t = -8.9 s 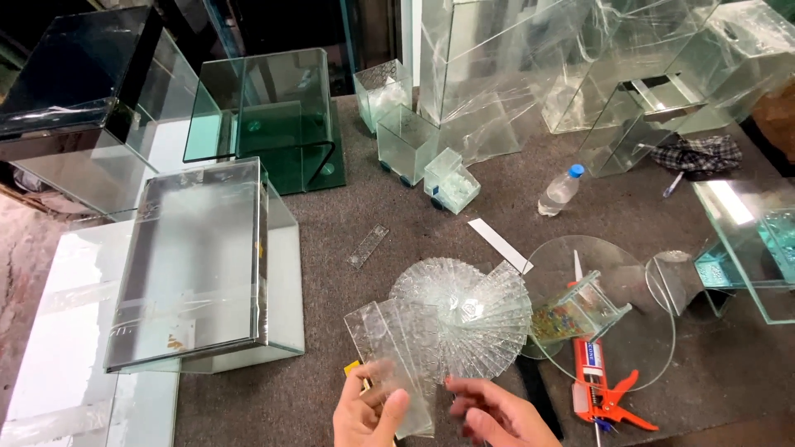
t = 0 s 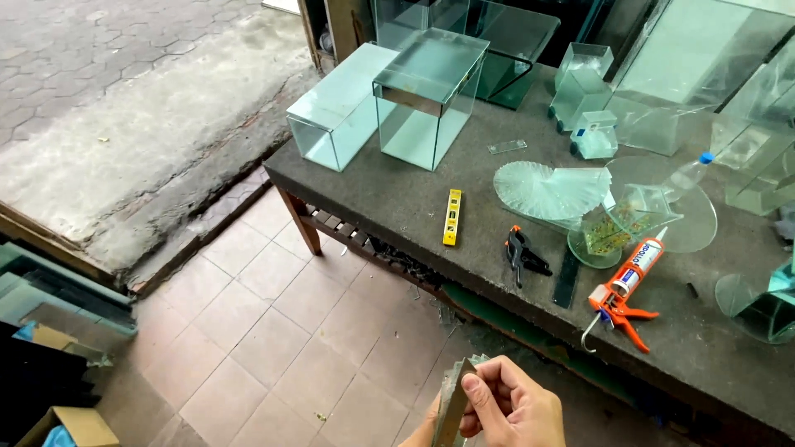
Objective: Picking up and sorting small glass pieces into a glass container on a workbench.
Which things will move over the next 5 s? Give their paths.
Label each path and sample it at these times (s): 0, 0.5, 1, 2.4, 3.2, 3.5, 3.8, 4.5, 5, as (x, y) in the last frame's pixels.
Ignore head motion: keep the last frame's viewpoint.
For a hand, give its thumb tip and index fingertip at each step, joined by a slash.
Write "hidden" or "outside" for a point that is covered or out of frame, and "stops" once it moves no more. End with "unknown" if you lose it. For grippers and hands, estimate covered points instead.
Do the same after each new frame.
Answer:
thin flat metal blade: (455, 404) (396, 237) (417, 152) (410, 205) stops
right hand: (463, 371)/(464, 391) (409, 219)/(407, 236) (431, 138)/(425, 147) (414, 203)/(413, 206) stops

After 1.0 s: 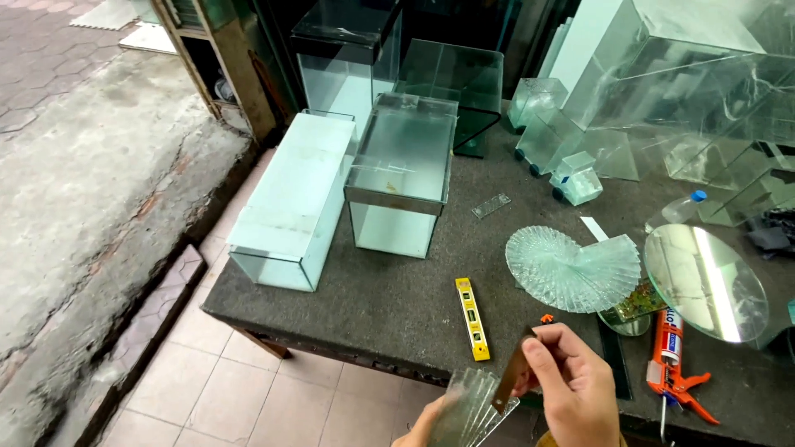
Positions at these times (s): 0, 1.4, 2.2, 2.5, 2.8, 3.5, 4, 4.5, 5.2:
fan-shaped stack of small glass strips: (470, 410) (400, 313) stops
thin flat metal blade: (513, 370) (420, 320) (419, 323) (417, 326) (418, 324) (414, 320) (416, 319) (422, 316) (431, 316)
left hand: outside/(453, 381) (393, 316)/(403, 303) (392, 317)/(401, 303) (392, 316)/(401, 302) (393, 315)/(395, 308) stops
right hand: (527, 345)/(518, 356) (423, 315)/(424, 320) (423, 317)/(422, 321) (421, 316)/(421, 322) (422, 316)/(422, 321) (419, 316)/(419, 320) (421, 315)/(421, 319) (422, 314)/(422, 318) (432, 314)/(432, 319)

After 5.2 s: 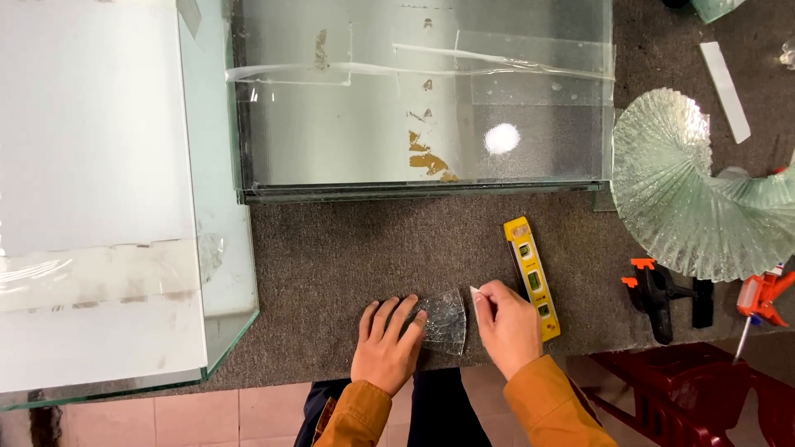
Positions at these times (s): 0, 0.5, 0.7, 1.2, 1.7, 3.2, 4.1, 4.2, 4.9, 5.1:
thin flat metal blade: (476, 300) (466, 309) (457, 307) (452, 310) (453, 307) (460, 303) stops
right hand: (477, 298)/(478, 306) (470, 301)/(474, 310) (464, 305)/(468, 313) (457, 307)/(462, 316) (457, 302)/(462, 311) (461, 299)/(464, 305) stops

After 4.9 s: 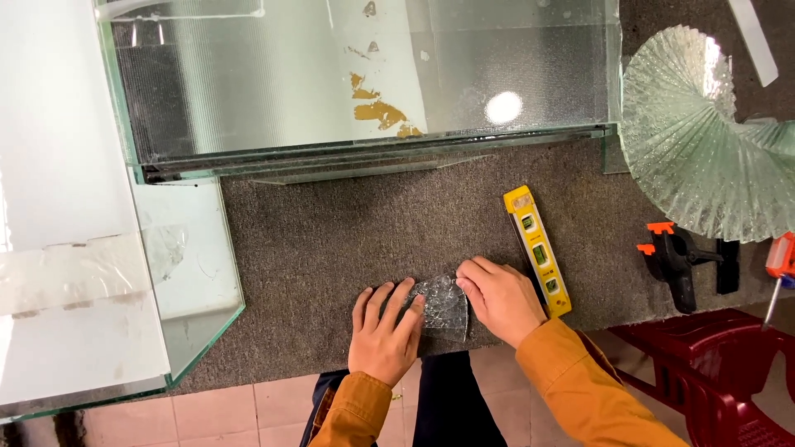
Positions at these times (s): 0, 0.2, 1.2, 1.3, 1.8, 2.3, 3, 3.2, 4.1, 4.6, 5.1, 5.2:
thin flat metal blade: (460, 283) (459, 284) (479, 284) (503, 298) (508, 319) stops
left hand: (419, 311)/(421, 302) (419, 311)/(420, 302) (427, 315)/(425, 304) (455, 296)/(434, 285) (438, 282)/(452, 284) (438, 279)/(451, 286) (426, 288)/(452, 287) (424, 282)/(444, 271) (443, 286)/(450, 291) (440, 289)/(450, 292) (445, 276)/(449, 293) (435, 276)/(450, 292)
right hand: (462, 279)/(467, 287) (462, 279)/(467, 287) (484, 281)/(486, 291) (506, 295)/(506, 311) (511, 312)/(506, 325) (509, 313)/(506, 328) stops

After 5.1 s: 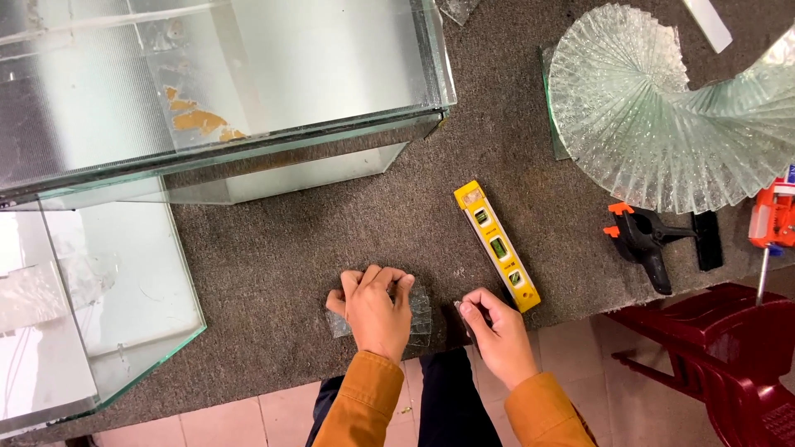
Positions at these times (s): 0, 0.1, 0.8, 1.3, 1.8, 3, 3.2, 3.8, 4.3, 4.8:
fan-shaped stack of small glass strips: (397, 315) (398, 314) (397, 316) (398, 320) (397, 321) (382, 319) stops
thin flat metal blade: (462, 314) (462, 315) (463, 316) (461, 315) (462, 316) (416, 293) stops
left hand: (401, 275)/(407, 292) (391, 275)/(409, 291) (398, 293)/(412, 290) (402, 294)/(414, 298) (403, 280)/(405, 288) (389, 322)/(381, 300) stops
right hand: (462, 304)/(464, 321) (463, 304)/(465, 321) (463, 306)/(464, 322) (463, 305)/(465, 323) (462, 306)/(464, 323) (418, 287)/(422, 294) stops

